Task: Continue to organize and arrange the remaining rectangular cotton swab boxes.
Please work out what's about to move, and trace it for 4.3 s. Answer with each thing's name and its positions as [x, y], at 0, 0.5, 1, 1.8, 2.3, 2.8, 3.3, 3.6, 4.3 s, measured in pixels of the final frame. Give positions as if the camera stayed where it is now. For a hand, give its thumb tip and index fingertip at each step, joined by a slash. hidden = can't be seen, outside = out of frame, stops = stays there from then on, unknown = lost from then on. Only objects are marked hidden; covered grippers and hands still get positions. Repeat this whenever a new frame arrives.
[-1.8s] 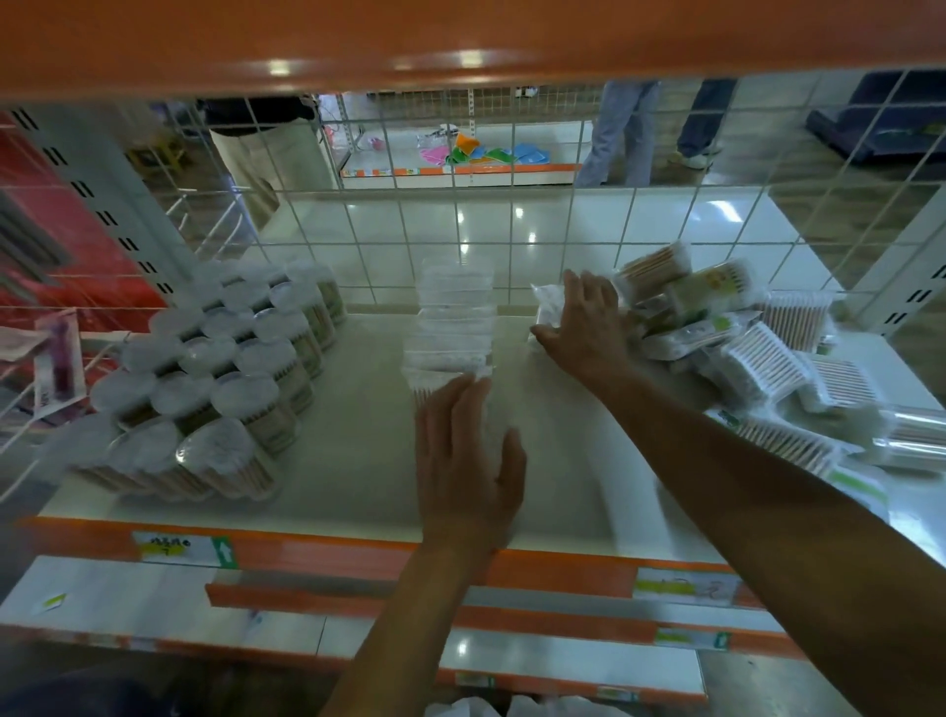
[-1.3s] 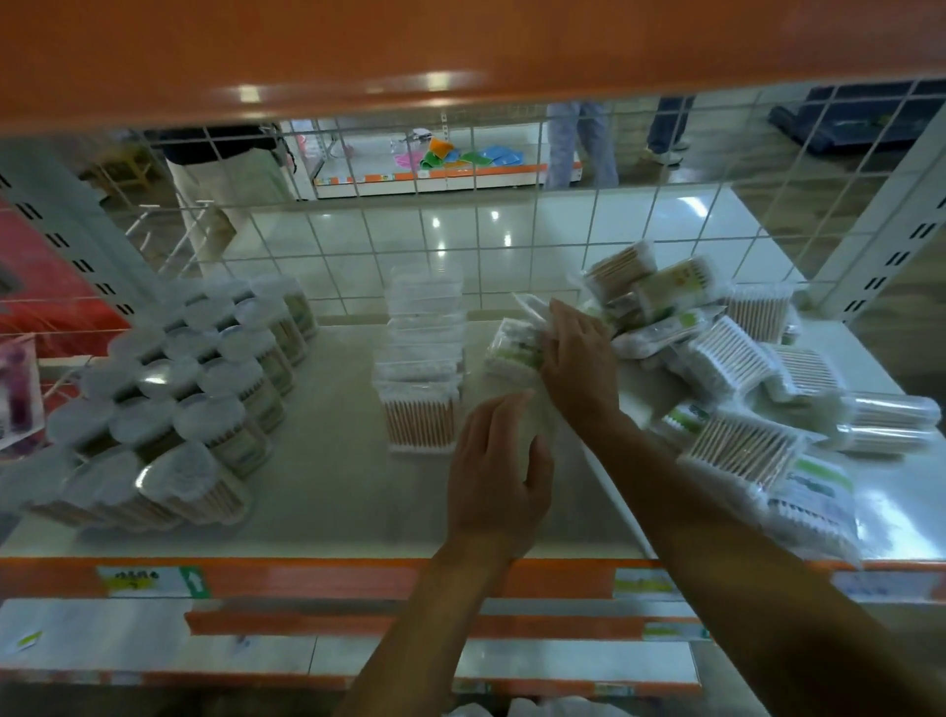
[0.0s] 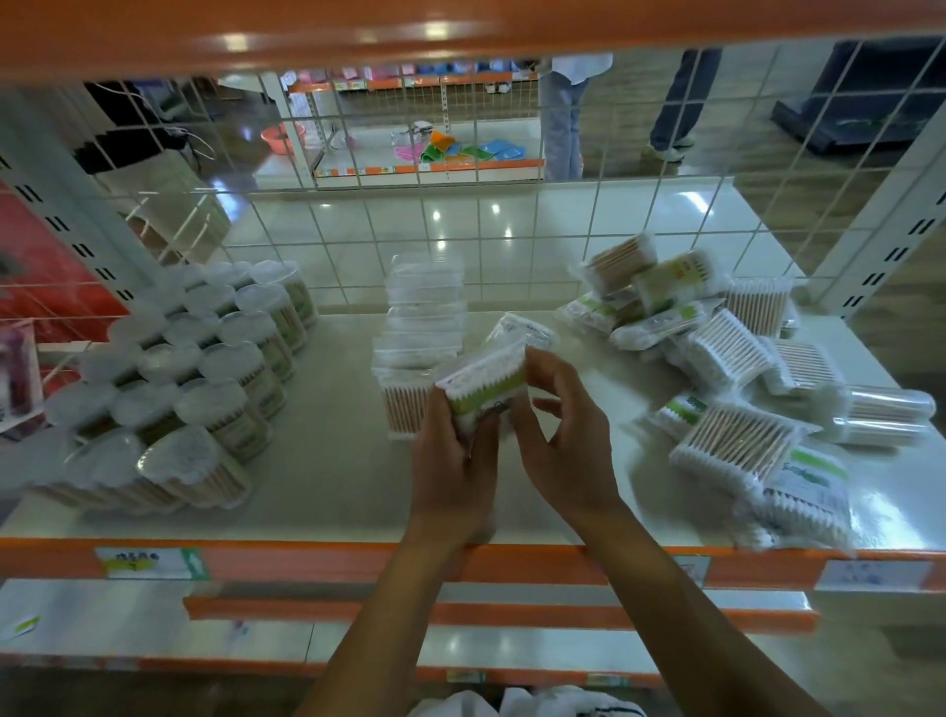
clear bag of cotton swabs with green label: [482, 381] [483, 388] [427, 396] [411, 419] [422, 411] [420, 413] stops
clear bag of wooden cotton swabs: [738, 446] [738, 446] [738, 446] [738, 446] [738, 446] [738, 446] [738, 446] [738, 446] [725, 431]
left hand: [490, 408]/[473, 375] [485, 411]/[443, 369] [430, 407]/[421, 404] [428, 440]/[386, 388] [421, 430]/[400, 363] [426, 414]/[366, 360] [491, 363]/[445, 294] [574, 370]/[551, 288] [682, 441]/[677, 376]
right hand: [516, 387]/[523, 350] [491, 402]/[513, 361] [460, 443]/[443, 411] [419, 449]/[446, 387] [425, 439]/[455, 358] [435, 438]/[451, 363] [485, 415]/[512, 337] [571, 388]/[581, 330] [667, 449]/[730, 368]

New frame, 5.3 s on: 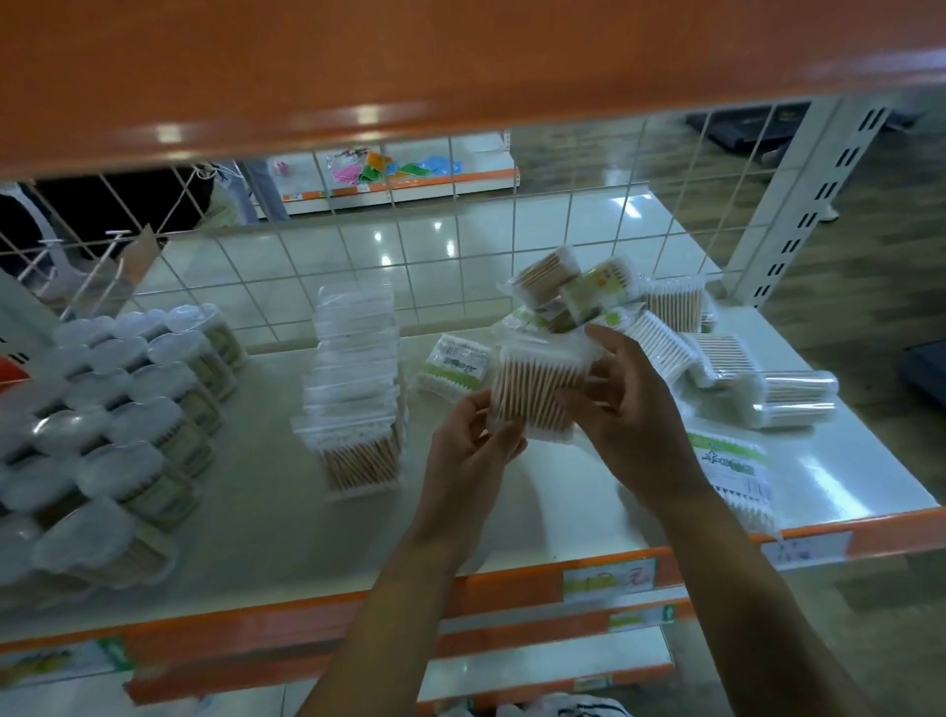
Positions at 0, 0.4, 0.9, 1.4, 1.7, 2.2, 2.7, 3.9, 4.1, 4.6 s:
clear bag of cotton swabs with green label: [455, 367] [455, 367] [455, 367] [455, 367] [455, 367] [482, 382] [491, 407] [484, 396] [488, 401] [468, 347]
clear bag of wooden cotton swabs: [535, 387] [503, 320] [428, 297] [424, 314] stops
left hand: [523, 418]/[516, 397] [493, 354]/[482, 335] [503, 389]/[464, 339] [496, 420]/[474, 372] [496, 423]/[474, 373] [480, 425]/[483, 372] [469, 445]/[483, 428] [472, 410]/[487, 395] [472, 408]/[492, 398] [485, 414]/[445, 375]
right hand: [556, 390]/[580, 322] [505, 312]/[505, 270] [444, 276]/[435, 253] [438, 295]/[436, 286] [437, 297]/[435, 280] [465, 334]/[449, 309] [490, 387]/[492, 373] [499, 396]/[487, 346] [491, 390]/[467, 351] [468, 329]/[452, 310]

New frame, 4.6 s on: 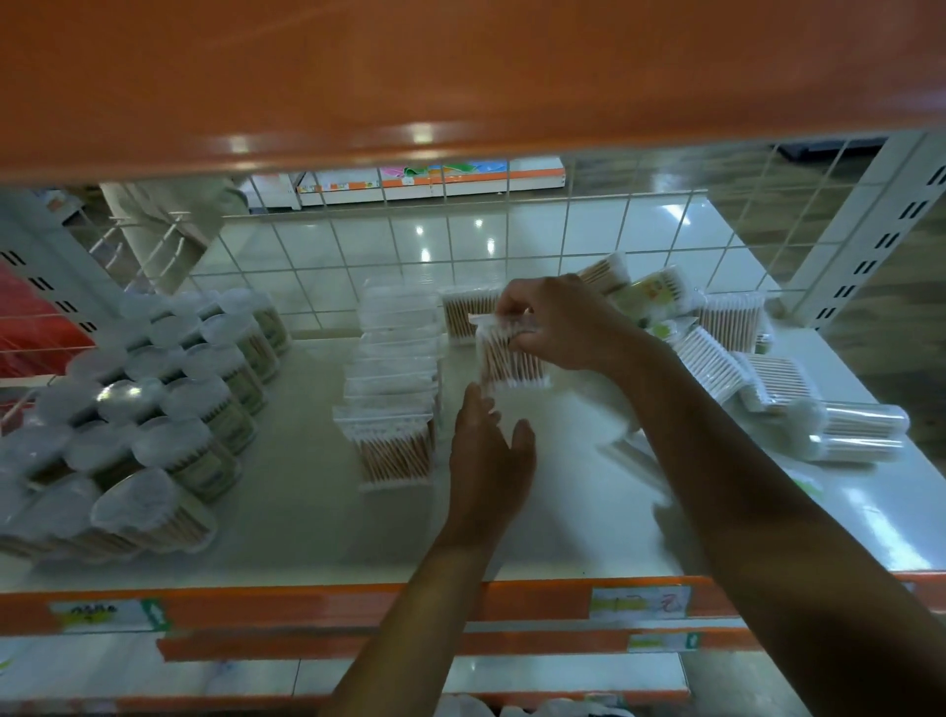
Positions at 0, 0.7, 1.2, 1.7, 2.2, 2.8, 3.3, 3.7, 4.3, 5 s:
clear bag of cotton swabs with green label: [510, 350] [473, 321] [470, 325] [465, 324] [476, 326] stops
clear bag of cotton swabs with green label: [806, 488] [806, 488] [806, 488] [806, 488] [806, 488] [824, 495] [803, 495] [740, 449] [660, 414] [567, 398]
left hand: [521, 419]/[483, 377] [555, 454]/[534, 399] [556, 455]/[536, 399] [553, 455]/[536, 397] [603, 470]/[581, 387] [766, 564]/[748, 463] [735, 526]/[727, 444] [687, 459]/[692, 409] [677, 439]/[636, 391] [552, 424]/[566, 400]
right hand: [511, 332]/[496, 312] [475, 305]/[465, 286] [472, 303]/[464, 282] [472, 326]/[469, 284] [579, 407]/[583, 366] [751, 498]/[758, 434] [742, 516]/[754, 427] [696, 477]/[711, 391] [656, 438]/[656, 387] [588, 407]/[578, 363]

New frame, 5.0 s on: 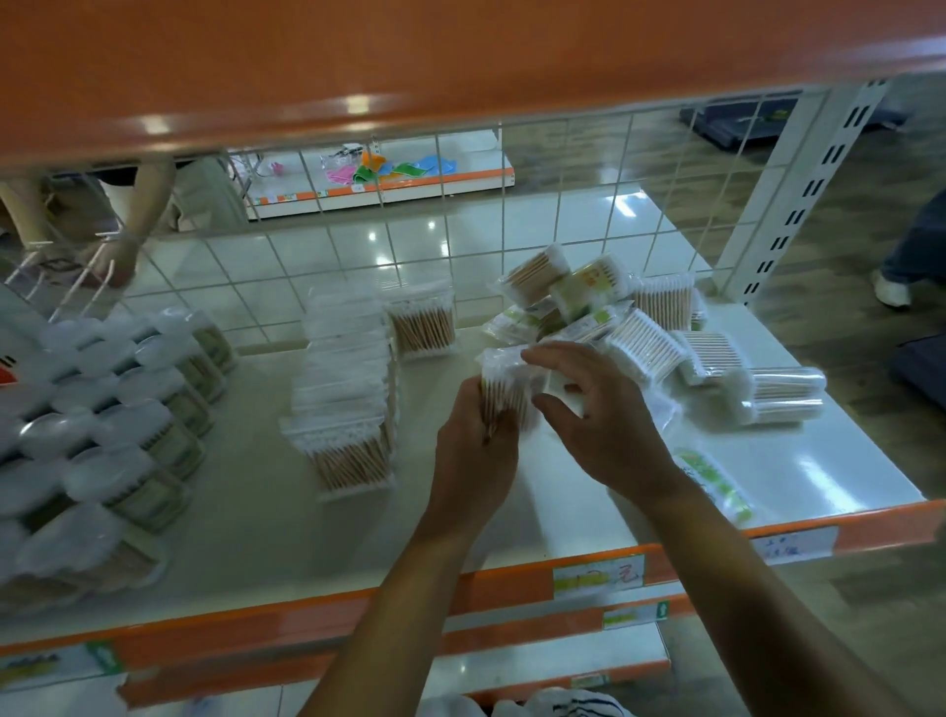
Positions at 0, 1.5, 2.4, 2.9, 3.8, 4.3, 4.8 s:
clear bag of cotton swabs with green label: [510, 387] [417, 340] stops
clear bag of cotton swabs with green label: [709, 488] [709, 488] [709, 488] [709, 488] [676, 480] [646, 448] [571, 397]
left hand: [503, 414]/[514, 390] [477, 469]/[452, 423] [491, 453]/[477, 396] [586, 456]/[556, 411] [677, 536]/[625, 473] [625, 471]/[622, 432] [584, 413]/[560, 394]
right hand: [535, 395]/[522, 352] [438, 312]/[415, 298] [466, 387]/[466, 354] [599, 437]/[597, 409] [673, 435]/[655, 416] [652, 414]/[632, 390] [572, 408]/[585, 369]

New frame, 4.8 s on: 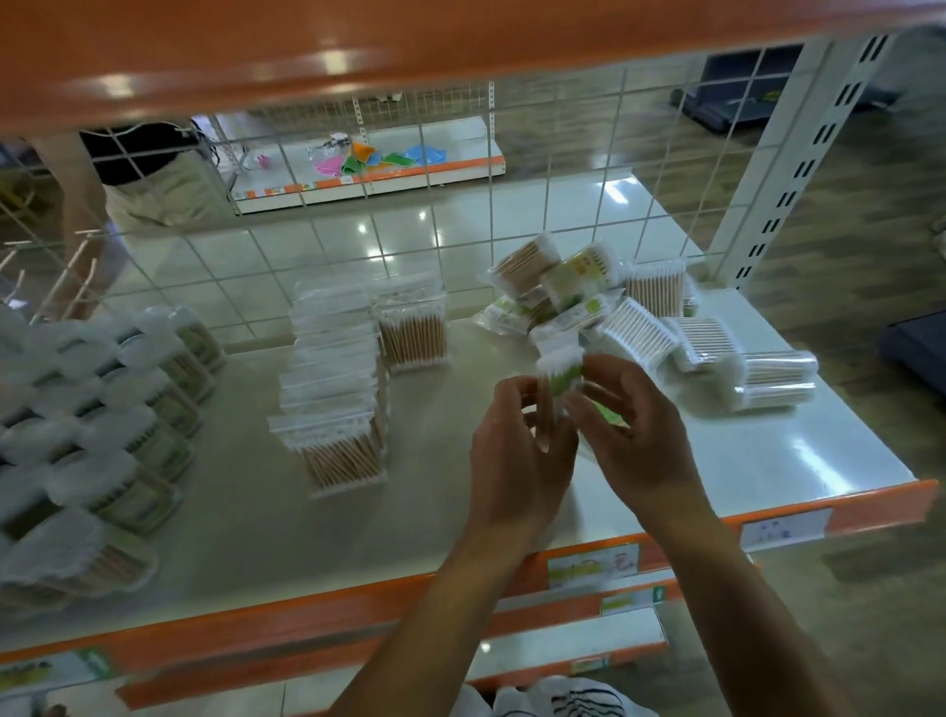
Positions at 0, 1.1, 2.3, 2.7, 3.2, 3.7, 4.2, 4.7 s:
clear bag of cotton swabs with green label: [557, 389] [483, 388] [415, 352] [421, 349] [422, 348] [416, 349] stops
left hand: [576, 403]/[551, 384] [503, 413]/[451, 371] [484, 428]/[447, 374] [483, 427]/[439, 367] [490, 449]/[431, 388] [477, 437]/[430, 382] [480, 460]/[455, 414] [515, 501]/[499, 425]
right hand: [564, 398]/[576, 358] [501, 377]/[486, 353] [436, 332]/[427, 317] [430, 355]/[457, 296] [440, 361]/[444, 338] [429, 367]/[442, 338] [457, 404]/[466, 365] [519, 455]/[512, 426]

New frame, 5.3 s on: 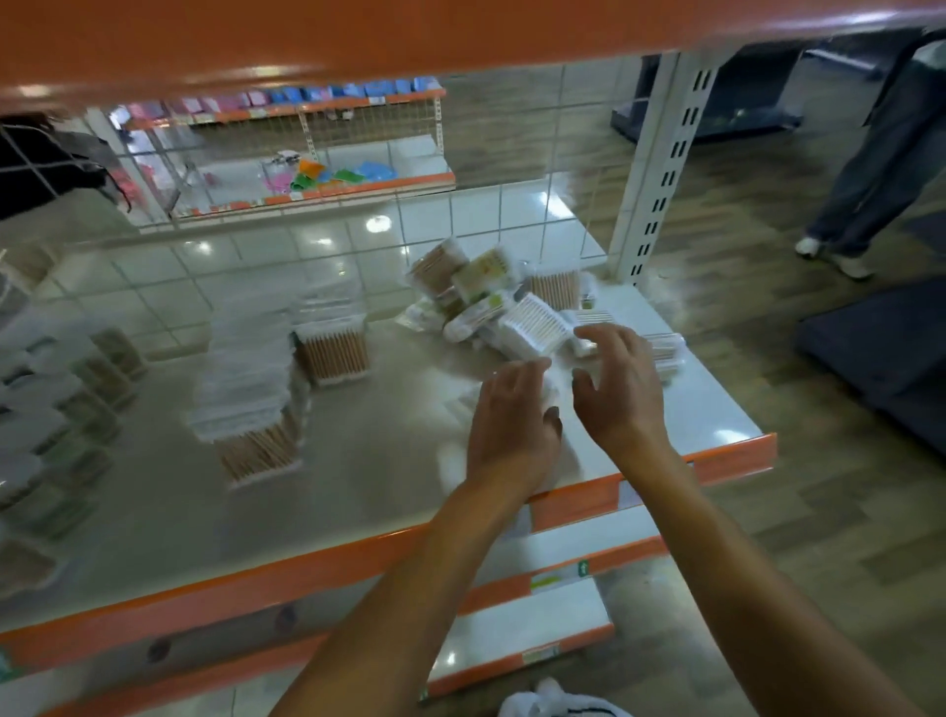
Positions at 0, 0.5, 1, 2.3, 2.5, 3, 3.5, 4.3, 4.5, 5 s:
clear heart-shaped cotton swab tub: [662, 355] [662, 355] [608, 362] [302, 343] [217, 355] [109, 364] [105, 351] [134, 339] stops
left hand: [550, 402]/[543, 352] [616, 401]/[599, 341] [599, 390]/[583, 349] [345, 365]/[282, 323] [279, 369]/[196, 333] [177, 397]/[87, 365] [159, 408]/[93, 363] [183, 393]/[145, 352] [190, 393]/[142, 356] [194, 398]/[159, 366]
right hand: [586, 370]/[580, 326] [621, 387]/[638, 312] [598, 377]/[607, 331] [313, 337]/[289, 315] [226, 351]/[204, 313] [54, 382]/[74, 303] [91, 368]/[101, 300] [143, 344]/[155, 309] [149, 338]/[156, 305] [144, 340]/[160, 295]

